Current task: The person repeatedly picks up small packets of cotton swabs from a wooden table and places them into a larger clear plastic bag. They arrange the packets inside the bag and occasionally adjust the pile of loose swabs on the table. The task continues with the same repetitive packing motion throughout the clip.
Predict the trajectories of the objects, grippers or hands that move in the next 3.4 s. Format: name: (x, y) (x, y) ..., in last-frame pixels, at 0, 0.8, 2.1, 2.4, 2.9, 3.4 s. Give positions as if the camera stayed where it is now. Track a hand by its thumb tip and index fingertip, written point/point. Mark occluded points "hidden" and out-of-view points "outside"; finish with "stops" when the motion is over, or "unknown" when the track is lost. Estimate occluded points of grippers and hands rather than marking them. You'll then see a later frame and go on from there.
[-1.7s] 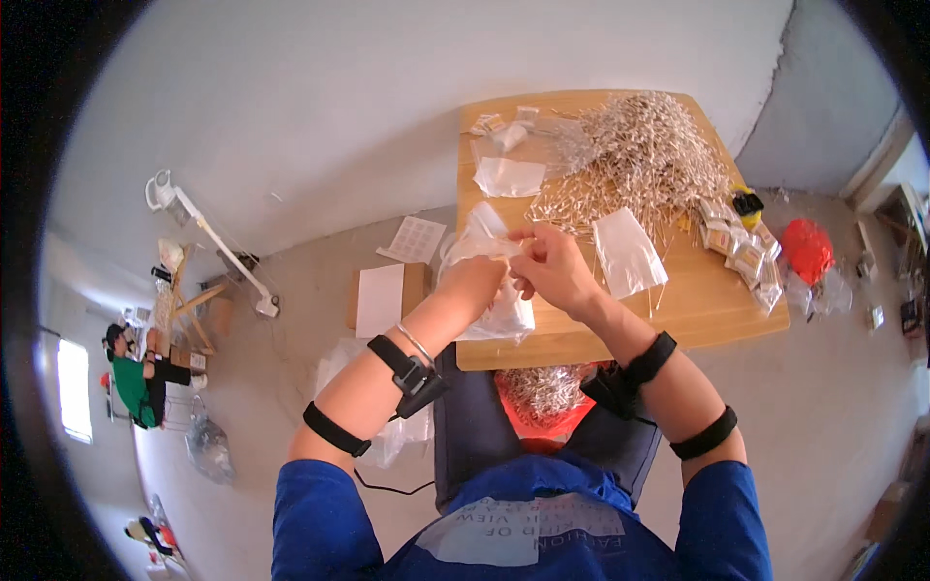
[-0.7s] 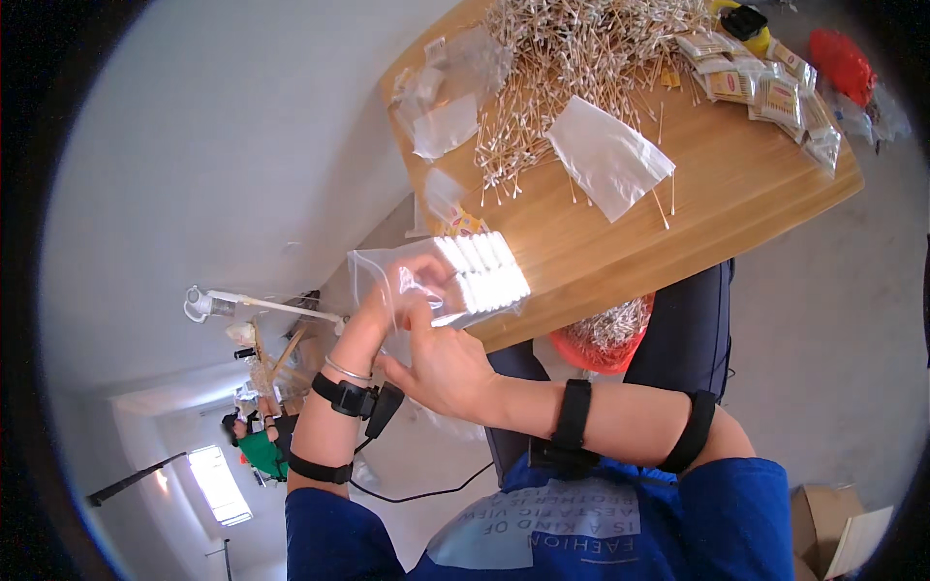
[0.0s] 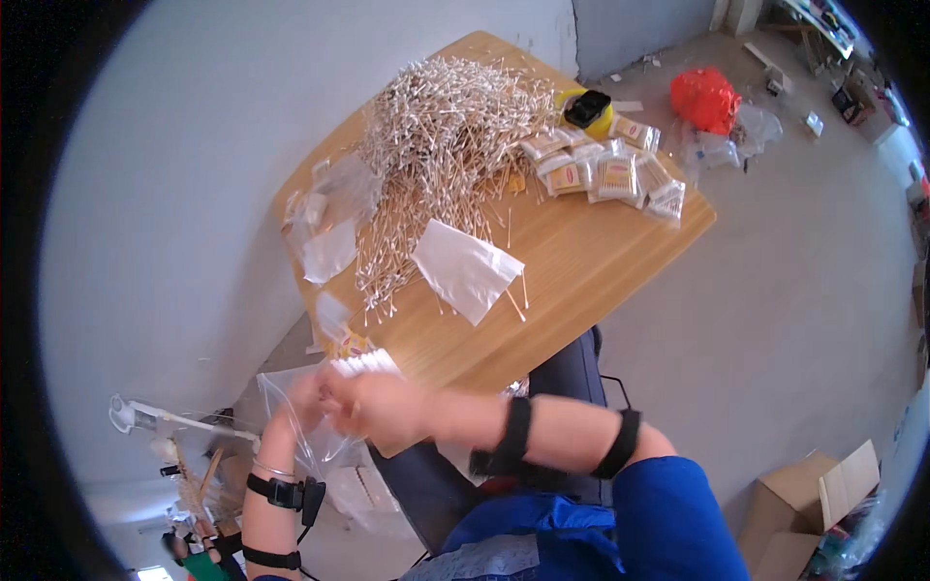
large clear plastic bag: (331, 395) (343, 403) (337, 405) (335, 410) (325, 401) (294, 448)
bunch of cotton swab packets: (666, 200) (666, 200) (655, 214) (641, 243) (297, 392) (237, 438)
left hand: (337, 388)/(335, 391) (338, 408)/(333, 403) (329, 427)/(323, 410) (312, 424)/(304, 409) (308, 424)/(296, 415) (260, 431)/(254, 416)
right hand: (342, 421)/(328, 388) (565, 245)/(585, 199) (641, 230)/(682, 213) (627, 255)/(650, 231) (357, 376)/(343, 328) (263, 417)/(260, 388)

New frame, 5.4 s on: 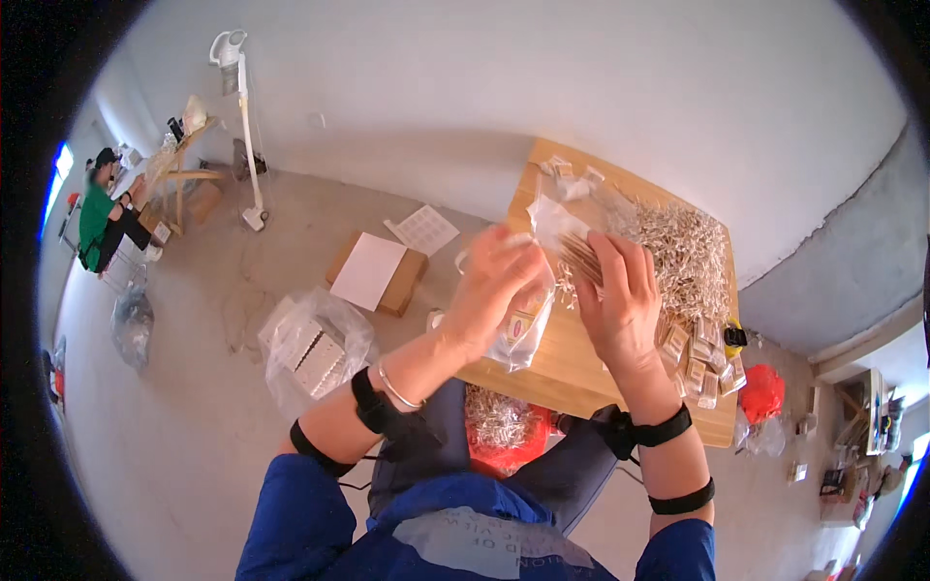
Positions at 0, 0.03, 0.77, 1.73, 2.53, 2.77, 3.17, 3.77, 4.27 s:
bunch of cotton swab packets: (583, 259) (578, 257) (533, 268) hidden hidden hidden hidden hidden hidden
left hand: (534, 250)/(529, 231) (530, 248)/(537, 237) (527, 265)/(532, 241) (505, 286)/(501, 283) (503, 286)/(500, 268) (526, 303)/(533, 290) (521, 318)/(516, 317) (515, 305)/(523, 304) (505, 307)/(507, 302)
right hand: (582, 275)/(590, 237) (580, 274)/(587, 237) (527, 308)/(548, 234) (526, 307)/(523, 284) (532, 321)/(529, 309) (559, 270)/(567, 252) (556, 280)/(559, 265) (554, 284)/(553, 268) (549, 282)/(547, 264)

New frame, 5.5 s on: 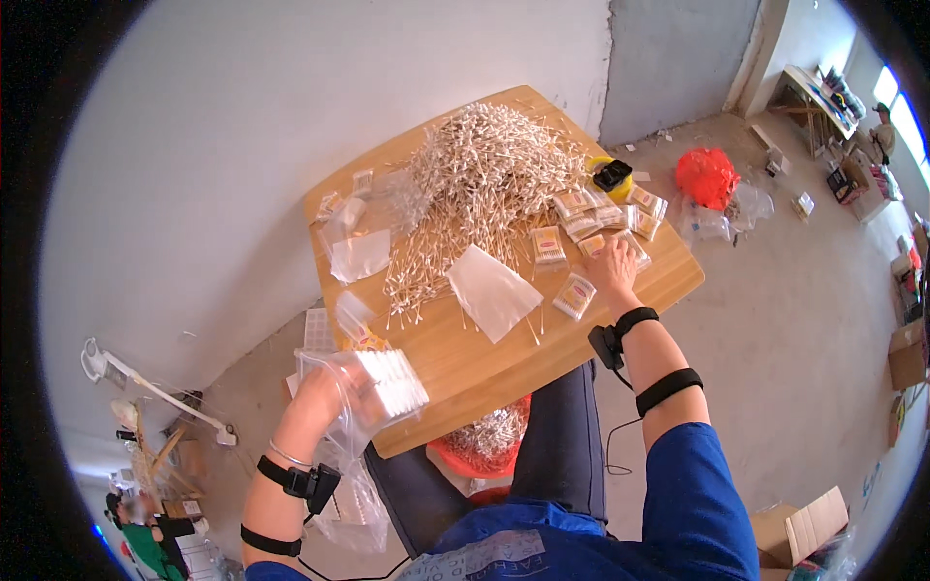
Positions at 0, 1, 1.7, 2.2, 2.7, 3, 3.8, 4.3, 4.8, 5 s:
bunch of cotton swab packets: (575, 296) (563, 319) (575, 321) (569, 326) (386, 350) (268, 412) (328, 403) hidden hidden hidden
left hand: (357, 384)/(354, 385) (356, 390)/(358, 385) (335, 392)/(330, 375) (316, 404)/(296, 388) (323, 386)/(321, 381) (320, 381)/(321, 377) (322, 384)/(323, 377) (343, 391)/(339, 377) (355, 396)/(365, 394) (364, 404)/(372, 405)
right hand: (586, 258)/(607, 241) (577, 333)/(566, 291) (595, 325)/(605, 289) (592, 327)/(572, 303) (431, 357)/(413, 305) (319, 409)/(304, 371) (374, 385)/(349, 362) (349, 349)/(339, 322) (367, 362)/(369, 332) (367, 362)/(372, 332)

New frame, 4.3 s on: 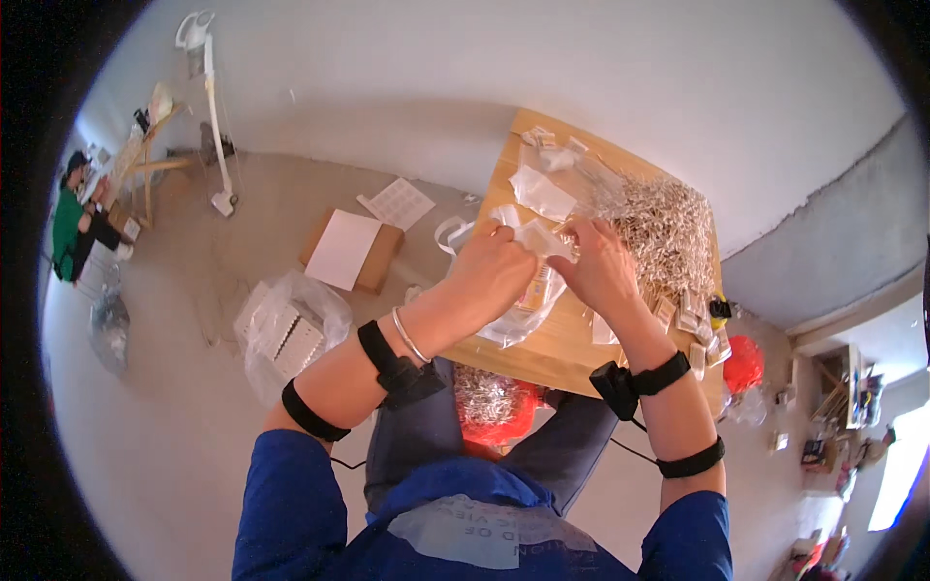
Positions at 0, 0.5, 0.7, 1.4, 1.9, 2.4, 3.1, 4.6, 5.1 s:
large clear plastic bag: (529, 295) (517, 298) (518, 299) (504, 300) (509, 292) (503, 295) (500, 299) (506, 294) (508, 296)
bunch of cotton swab packets: (696, 360) (696, 360) (696, 360) (696, 360) (696, 360) (653, 359) (631, 368) (617, 365) (616, 378)
small cotton swab packet: (663, 312) (663, 312) (663, 312) (663, 312) (663, 312) (663, 312) (667, 335) (674, 368) (674, 368)
left hand: (515, 278)/(520, 265) (502, 289)/(508, 294) (501, 300)/(503, 306) (498, 301)/(499, 293) (496, 311)/(491, 283) (492, 316)/(482, 291) stops
right hand: (557, 258)/(567, 234) (528, 274)/(544, 256) (521, 273)/(539, 257) (529, 282)/(538, 263) (645, 302)/(655, 302) (643, 371)/(654, 367) (657, 335)/(656, 342) (632, 372)/(627, 349) (631, 377)/(630, 364)

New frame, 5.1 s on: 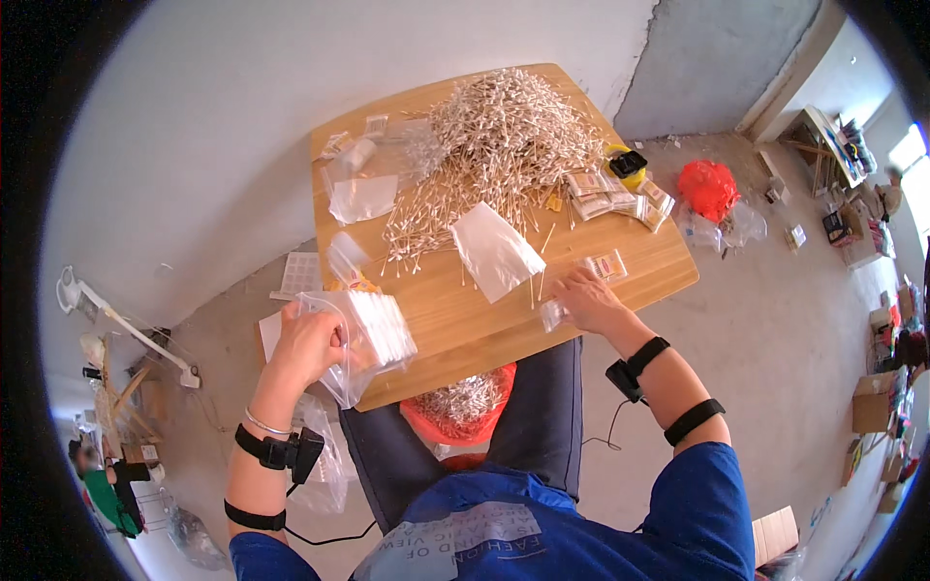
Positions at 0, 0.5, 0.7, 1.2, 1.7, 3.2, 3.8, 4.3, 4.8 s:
bunch of cotton swab packets: (552, 312) (593, 268) (590, 266) (586, 280) (578, 288) (356, 280) (368, 308) hidden hidden
left hand: (354, 361)/(338, 348) (353, 362)/(333, 349) (352, 369)/(339, 347) (351, 365)/(340, 343) (326, 343)/(313, 322) (310, 307)/(313, 302) (311, 312)/(307, 303) (350, 338)/(342, 317) (356, 341)/(358, 332)
right hand: (564, 304)/(554, 292) (605, 269)/(599, 245) (605, 284)/(592, 244) (592, 304)/(596, 260) (581, 307)/(597, 272) (359, 315)/(335, 292) (374, 333)/(350, 317) (368, 290)/(354, 292) (355, 290)/(352, 283)

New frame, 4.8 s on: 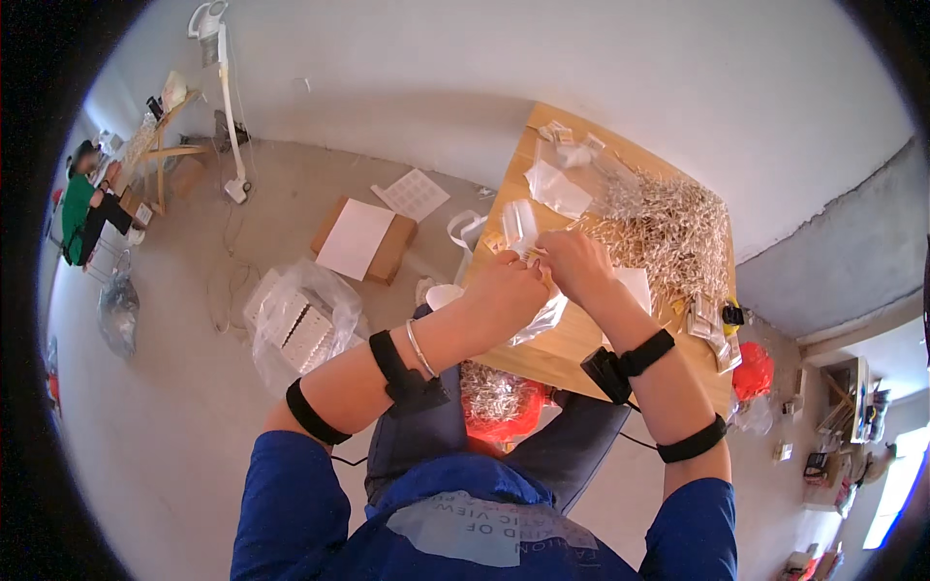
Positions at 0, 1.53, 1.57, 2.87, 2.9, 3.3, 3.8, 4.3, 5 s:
large clear plastic bag: (535, 302) (541, 292) (541, 292) (544, 298) (545, 296) (526, 293) (517, 288) stops
left hand: (529, 298)/(532, 292) (536, 285)/(535, 276) (534, 286)/(533, 277) (547, 267)/(541, 280) (546, 266)/(540, 280) (517, 283)/(518, 273) (494, 287)/(510, 268) stops
right hand: (547, 260)/(545, 252) (573, 254)/(564, 238) (574, 251)/(565, 234) (538, 275)/(559, 260) (535, 274)/(557, 260) (527, 343)/(549, 324) (486, 372)/(510, 340) (489, 375)/(509, 335) (491, 374)/(518, 327)

